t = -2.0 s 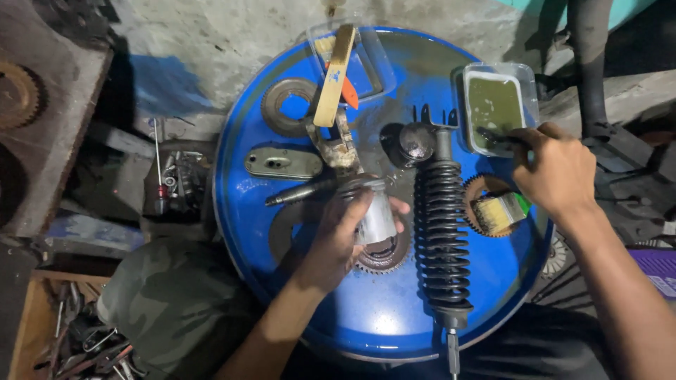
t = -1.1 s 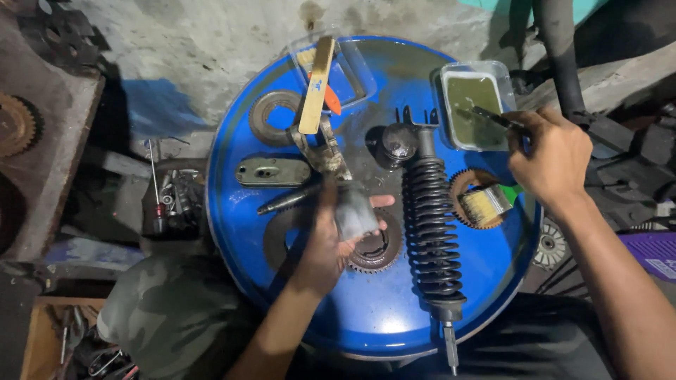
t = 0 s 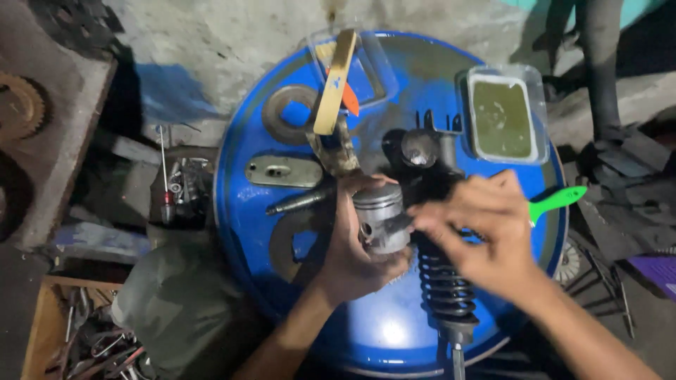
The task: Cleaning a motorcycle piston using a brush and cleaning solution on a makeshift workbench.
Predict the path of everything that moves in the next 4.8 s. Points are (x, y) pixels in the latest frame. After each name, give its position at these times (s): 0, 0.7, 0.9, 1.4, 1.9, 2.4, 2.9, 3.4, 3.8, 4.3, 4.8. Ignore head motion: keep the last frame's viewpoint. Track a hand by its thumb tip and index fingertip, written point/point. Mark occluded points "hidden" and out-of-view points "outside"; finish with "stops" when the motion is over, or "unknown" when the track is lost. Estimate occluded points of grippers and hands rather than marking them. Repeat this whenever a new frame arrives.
small black scrubbing brush: (438, 220) (423, 216) (420, 223) (426, 228) (424, 231) (425, 239) (428, 238) (425, 244) (441, 209) (441, 214) (450, 203)
left hand: (403, 251)/(380, 189) (395, 235)/(369, 194) (403, 238)/(373, 197) (409, 234)/(371, 199) (412, 246)/(375, 202) (404, 250)/(378, 202) (401, 254)/(388, 202) (405, 257)/(388, 206) (402, 246)/(389, 203) (394, 240)/(382, 200) (388, 216)/(379, 184)
right hand: (416, 218)/(412, 219) (396, 220)/(393, 225) (385, 235)/(386, 233) (392, 233)/(427, 254) (395, 234)/(422, 254) (388, 243)/(424, 258) (392, 240)/(416, 256) (391, 249)/(404, 259) (415, 210)/(420, 216) (414, 219)/(429, 231) (427, 204)/(429, 204)

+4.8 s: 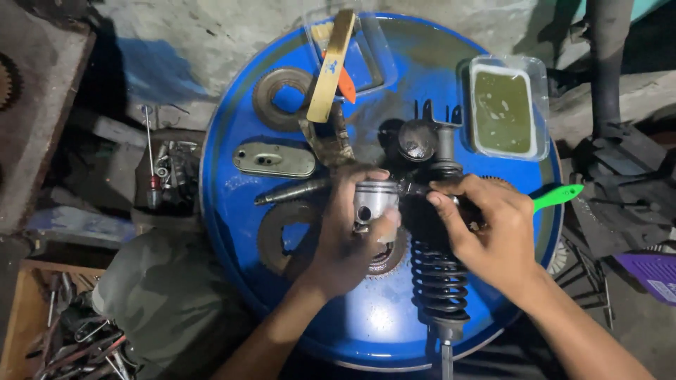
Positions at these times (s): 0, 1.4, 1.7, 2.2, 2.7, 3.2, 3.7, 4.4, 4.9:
silver metal piston: (376, 210) (390, 216) (396, 219) (391, 214) (398, 206) (386, 198) (385, 199) (388, 211) (390, 209)
small black scrubbing brush: (452, 194) (453, 194) (449, 199) (450, 185) (531, 137) (543, 125) (539, 130) (540, 123) (440, 196)
left hand: (387, 206)/(379, 171) (368, 198)/(420, 210) (380, 227)/(397, 201) (417, 237)/(403, 179) (409, 227)/(416, 179) (396, 226)/(400, 179) (401, 204)/(407, 193) (395, 199)/(405, 199) (398, 207)/(405, 200)
right hand: (428, 194)/(431, 195) (435, 204)/(437, 179) (407, 235)/(427, 184) (424, 197)/(431, 169) (529, 139)/(526, 121) (542, 137)/(539, 105) (537, 138)/(523, 113) (543, 133)/(529, 112) (449, 204)/(438, 188)

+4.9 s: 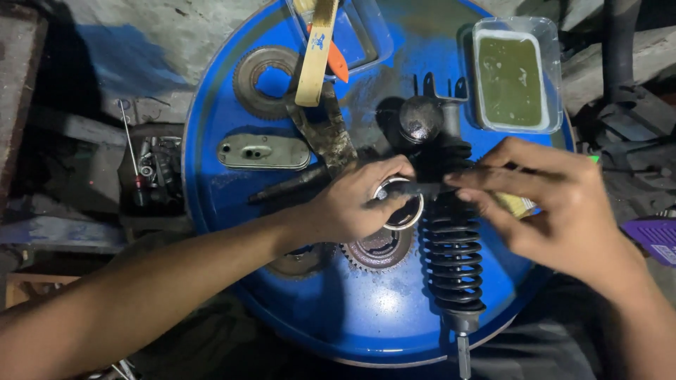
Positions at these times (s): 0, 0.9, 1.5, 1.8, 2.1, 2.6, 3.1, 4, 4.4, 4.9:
silver metal piston: (396, 203) (397, 200) (400, 205) (402, 201) (402, 206) (401, 210) (396, 216) (389, 219) (387, 228) (378, 233)
small black scrubbing brush: (454, 188) (488, 169) (483, 181) (468, 194) (472, 191) (466, 206) (462, 216) (465, 223) (449, 240) (440, 251)
left hand: (404, 199)/(412, 192) (408, 228)/(411, 189) (411, 238)/(419, 188) (407, 234)/(420, 189) (413, 237)/(419, 196) (412, 237)/(413, 200) (410, 240)/(409, 208) (388, 262)/(399, 231) (390, 264)/(388, 241) (363, 274)/(365, 253)
right hand: (466, 196)/(452, 179) (468, 176)/(462, 170) (476, 191)/(476, 181) (452, 201)/(451, 196) (460, 195)/(437, 191) (447, 204)/(434, 211) (438, 225)/(441, 246) (479, 231)/(444, 219) (412, 247)/(424, 249) (415, 254)/(432, 265)

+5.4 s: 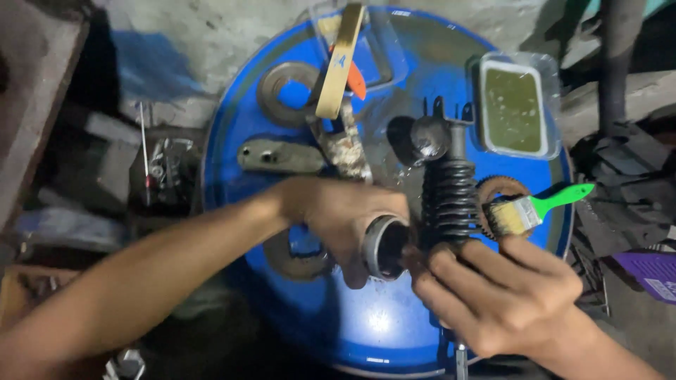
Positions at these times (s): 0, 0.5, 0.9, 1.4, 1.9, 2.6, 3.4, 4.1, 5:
silver metal piston: (384, 245) (389, 246) (386, 223) (387, 177) (394, 177) (396, 192) (391, 184) (402, 189) (407, 188)
small black scrubbing brush: (444, 264) (443, 265) (578, 123) (551, 124) (475, 186) (445, 208) (440, 212) (447, 211) (498, 208)
left hand: (356, 284)/(378, 265) (359, 283)/(386, 258) (383, 266)/(409, 241) (392, 221)/(395, 179) (409, 198)/(417, 172) (388, 203)/(416, 164) (390, 192)/(414, 156) (413, 174)/(429, 156) (405, 152)/(428, 165)
right hand: (420, 259)/(439, 283) (401, 251)/(445, 288) (593, 140)/(604, 138) (557, 132)/(552, 131) (522, 200)/(495, 181) (455, 238)/(411, 170) (457, 253)/(415, 190) (464, 260)/(414, 188) (525, 245)/(476, 198)

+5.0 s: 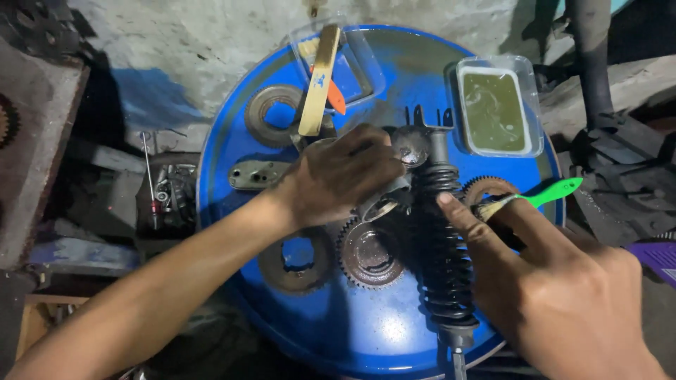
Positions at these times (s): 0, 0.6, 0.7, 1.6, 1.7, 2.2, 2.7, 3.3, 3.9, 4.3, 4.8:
silver metal piston: (382, 195) (375, 178) (363, 167) (361, 159) (362, 158) (365, 179) (369, 178) (373, 182) (378, 184) (373, 183) (360, 180)
small black scrubbing brush: (465, 209) (464, 193) (465, 179) (463, 159) (463, 161) (461, 168) (461, 157) (446, 170) (443, 180) (445, 173) (528, 115)
left hand: (379, 162)/(398, 172) (395, 186)/(384, 157) (378, 187)/(374, 150) (384, 205)/(375, 141) (386, 195)/(384, 150) (359, 139)/(398, 155) (385, 166)/(394, 161) (397, 191)/(390, 154) (400, 199)/(381, 152) (392, 198)/(375, 152) (390, 197)/(363, 158)
right hand: (494, 242)/(442, 201) (489, 199)/(478, 192) (507, 195)/(480, 164) (487, 169)/(474, 148) (483, 172)/(469, 150) (472, 177)/(465, 155) (468, 163)/(465, 161) (430, 170)/(448, 184) (422, 176)/(443, 190) (420, 166)/(449, 184) (505, 104)/(522, 108)

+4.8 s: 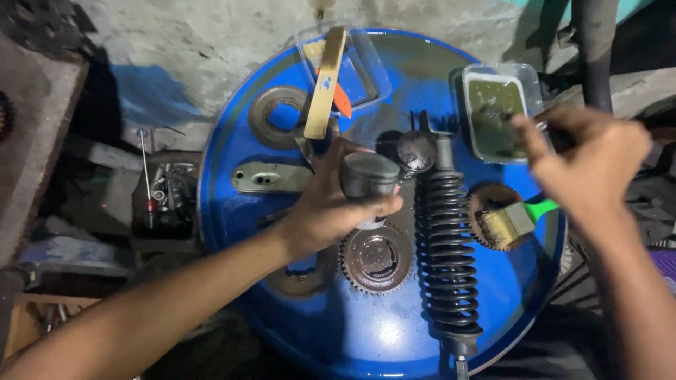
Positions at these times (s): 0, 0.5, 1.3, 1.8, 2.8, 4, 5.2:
silver metal piston: (370, 188) (379, 188) (371, 202) (371, 209) (374, 224) (373, 231) (377, 219)
small black scrubbing brush: (537, 126) (536, 117) (421, 215) (420, 207) (452, 182) (446, 200) (431, 228)
left hand: (399, 205)/(372, 165) (374, 146)/(398, 163) (368, 164)/(382, 171) (395, 239)/(379, 180) (379, 188)/(399, 210) (387, 191)/(394, 226) (380, 179)/(392, 203)
right hand: (514, 114)/(530, 118) (547, 118)/(546, 106) (386, 215)/(389, 212) (394, 211)/(402, 214) (425, 187)/(439, 198) (421, 213)/(445, 227) (402, 241)/(439, 260)

